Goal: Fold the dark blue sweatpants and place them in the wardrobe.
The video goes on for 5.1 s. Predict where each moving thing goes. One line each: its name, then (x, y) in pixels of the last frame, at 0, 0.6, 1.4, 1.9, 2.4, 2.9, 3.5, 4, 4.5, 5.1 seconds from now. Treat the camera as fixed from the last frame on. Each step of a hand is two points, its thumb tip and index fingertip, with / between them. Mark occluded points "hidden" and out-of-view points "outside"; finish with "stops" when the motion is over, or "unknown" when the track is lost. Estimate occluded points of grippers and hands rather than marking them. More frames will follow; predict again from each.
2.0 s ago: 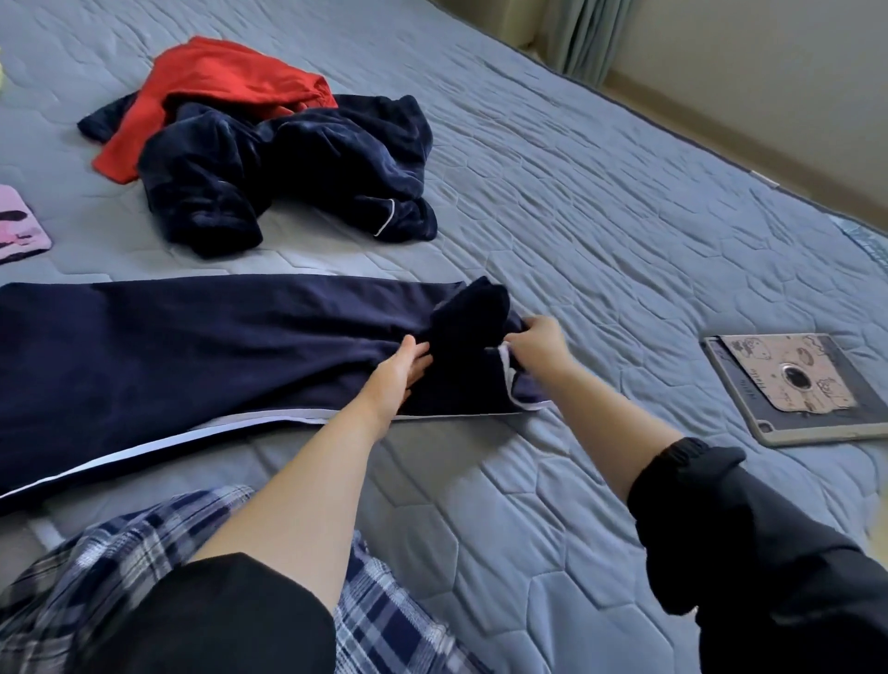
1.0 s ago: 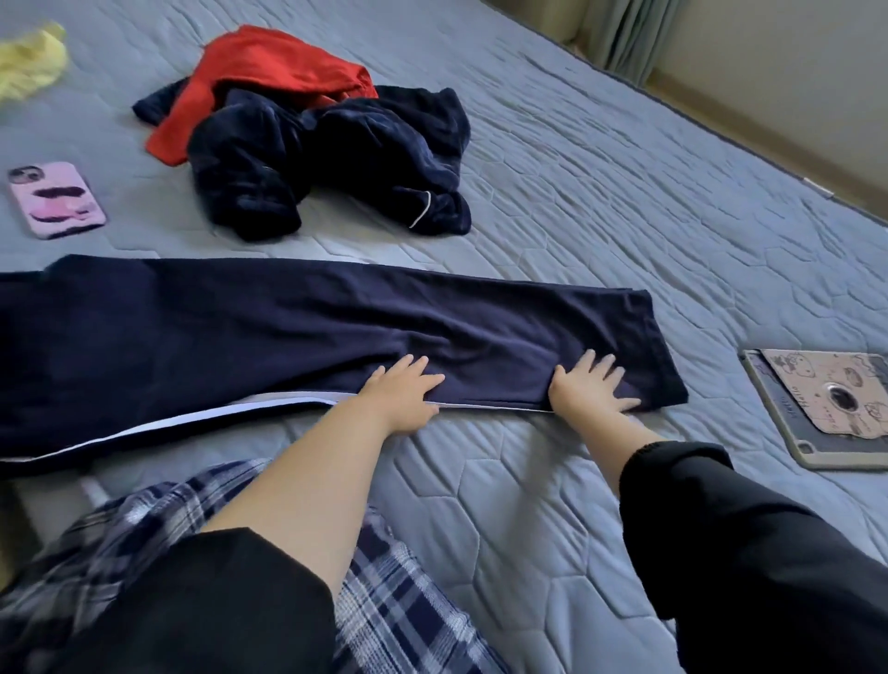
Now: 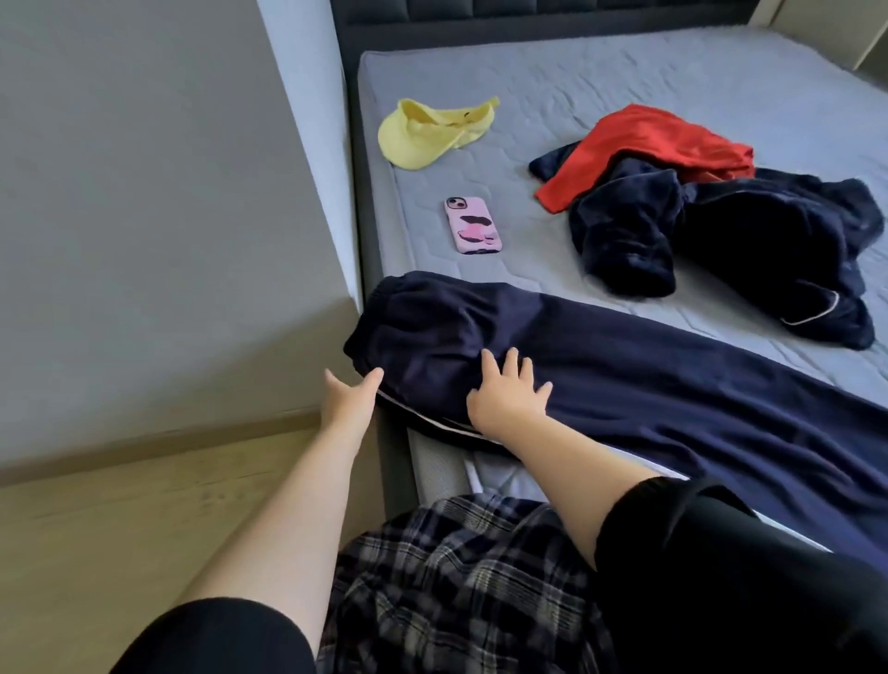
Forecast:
dark blue sweatpants with white stripes: (597, 382) (598, 371) (637, 387) (672, 401) (666, 405) (648, 395) (637, 393) (740, 412) (733, 418) (623, 383)
left hand: (380, 369)/(332, 370) (372, 346)/(374, 347) (423, 402)/(425, 383) (454, 382)/(457, 385) (439, 380)/(424, 385) (387, 379)/(379, 388) (380, 344)/(379, 341) (577, 390)/(598, 384) (556, 395)/(532, 385) (388, 313)/(390, 302)
right hand: (479, 391)/(489, 346) (476, 410)/(489, 379) (545, 414)/(554, 391) (592, 400)/(587, 401) (578, 463)/(578, 432) (578, 437)/(563, 428) (529, 373)/(528, 395) (747, 364)/(687, 388) (650, 421)/(654, 410) (536, 334)/(543, 319)

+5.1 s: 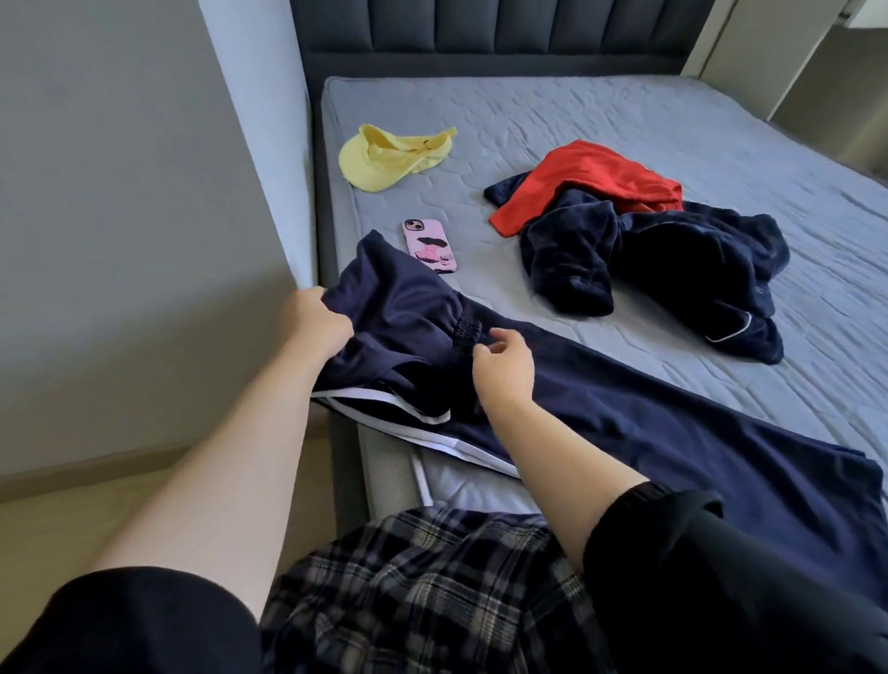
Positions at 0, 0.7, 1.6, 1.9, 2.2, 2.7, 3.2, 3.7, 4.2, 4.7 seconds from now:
dark blue sweatpants with white stripes: (562, 396) (629, 429) (502, 372) (522, 372) (639, 430) (622, 431) (611, 433) (593, 415) (595, 420) (601, 424)
left hand: (340, 330)/(342, 319) (569, 361)/(554, 340) (410, 328)/(397, 305) (488, 303)/(461, 257) (621, 385)/(622, 376) (590, 448)/(537, 404) (622, 407)/(615, 352) (610, 508)/(654, 481) (676, 474)/(638, 483) (627, 540)/(629, 422)
right hand: (483, 350)/(491, 336) (686, 395)/(644, 408) (507, 380)/(503, 373) (533, 405)/(527, 404) (735, 427)/(692, 440) (670, 454)/(667, 477) (684, 433)/(701, 455) (702, 414)/(716, 425) (707, 421)/(704, 454) (653, 451)/(626, 453)

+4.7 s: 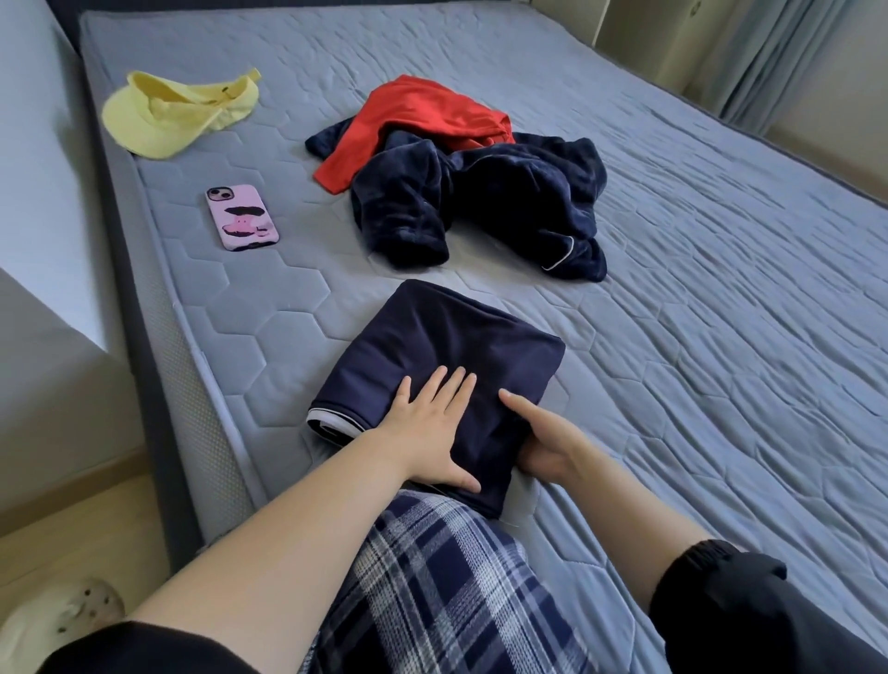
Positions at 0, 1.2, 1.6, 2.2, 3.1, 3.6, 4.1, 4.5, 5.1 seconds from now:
dark blue sweatpants with white stripes: (444, 375) hidden outside hidden hidden hidden hidden hidden hidden

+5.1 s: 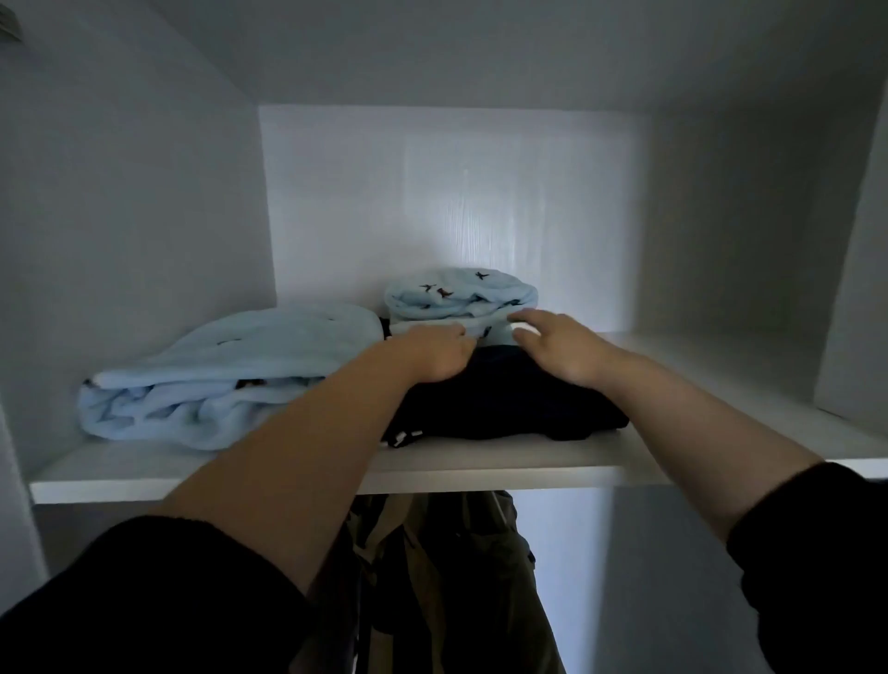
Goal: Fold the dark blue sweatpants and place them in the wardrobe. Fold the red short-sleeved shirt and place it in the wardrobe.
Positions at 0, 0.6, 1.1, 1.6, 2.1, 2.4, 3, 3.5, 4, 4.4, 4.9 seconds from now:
dark blue sweatpants with white stripes: (499, 396) (521, 405) (703, 461) hidden hidden hidden hidden hidden hidden hidden hidden
left hand: (469, 340)/(456, 345) (538, 358)/(536, 344) unknown
right hand: (510, 331)/(500, 335) (578, 361)/(583, 377) unknown

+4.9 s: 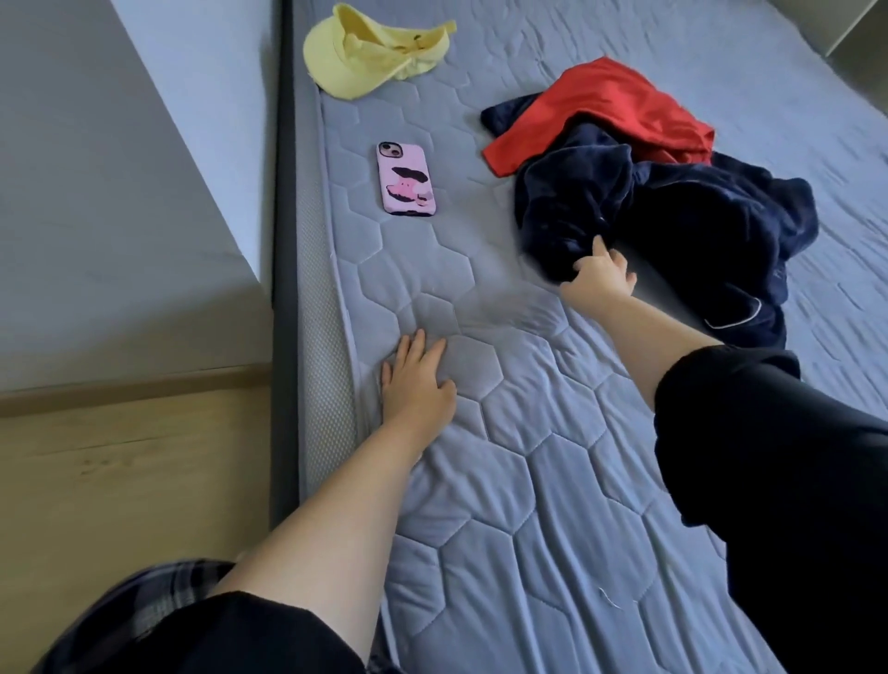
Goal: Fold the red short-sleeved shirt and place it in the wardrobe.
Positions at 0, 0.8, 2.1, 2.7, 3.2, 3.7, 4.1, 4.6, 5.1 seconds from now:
red short-sleeved shirt: (604, 108) (604, 108) (566, 220) (499, 330) (501, 325) (466, 371) (461, 377) (484, 378) (458, 382)
navy fleece garment: (663, 215) (713, 380) (858, 428) stops
left hand: (442, 376)/(438, 331) (498, 419)/(496, 418) (421, 394)/(430, 385) (387, 371)/(399, 366) (378, 372)/(385, 368) (407, 356)/(368, 340) (393, 382)/(382, 348) (439, 361)/(440, 339) (276, 393)/(270, 372)
right hand: (573, 286)/(574, 275) (494, 574)/(494, 583) (546, 309)/(554, 323) (540, 358)/(561, 375) (543, 299)/(553, 308) (469, 437)/(471, 427) (480, 413)/(444, 405) (493, 276)/(497, 312) (455, 372)/(427, 312)

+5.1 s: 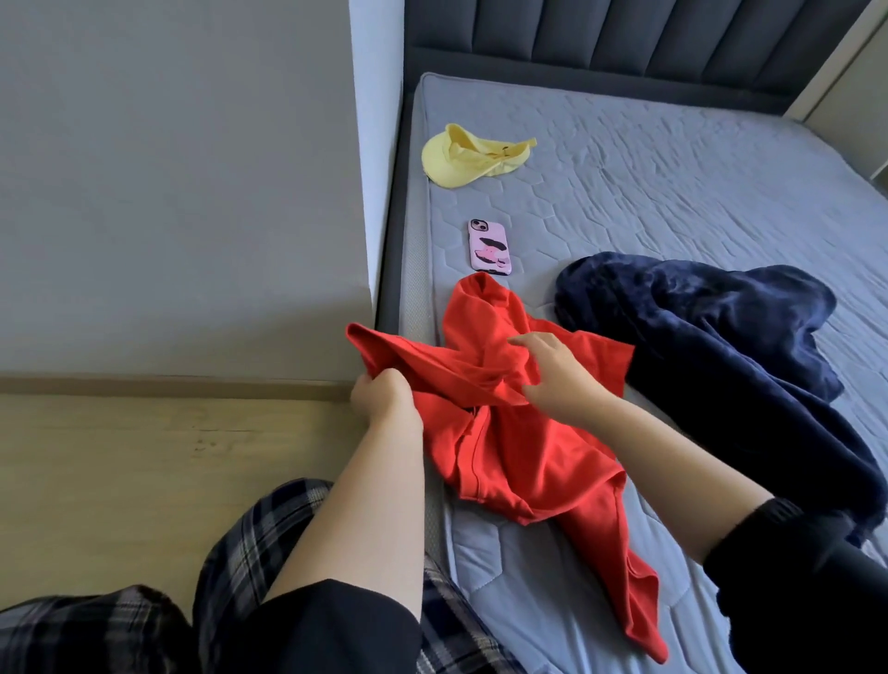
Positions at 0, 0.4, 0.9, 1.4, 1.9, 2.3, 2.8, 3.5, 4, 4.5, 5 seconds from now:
red short-sleeved shirt: (513, 417) (504, 404) (443, 264) outside outside outside outside (131, 328) (87, 304) (83, 365) (138, 297)
left hand: (392, 381)/(385, 368) (406, 313)/(408, 314) outside unknown
right hand: (526, 384)/(508, 337) (511, 336)/(487, 335) outside unknown

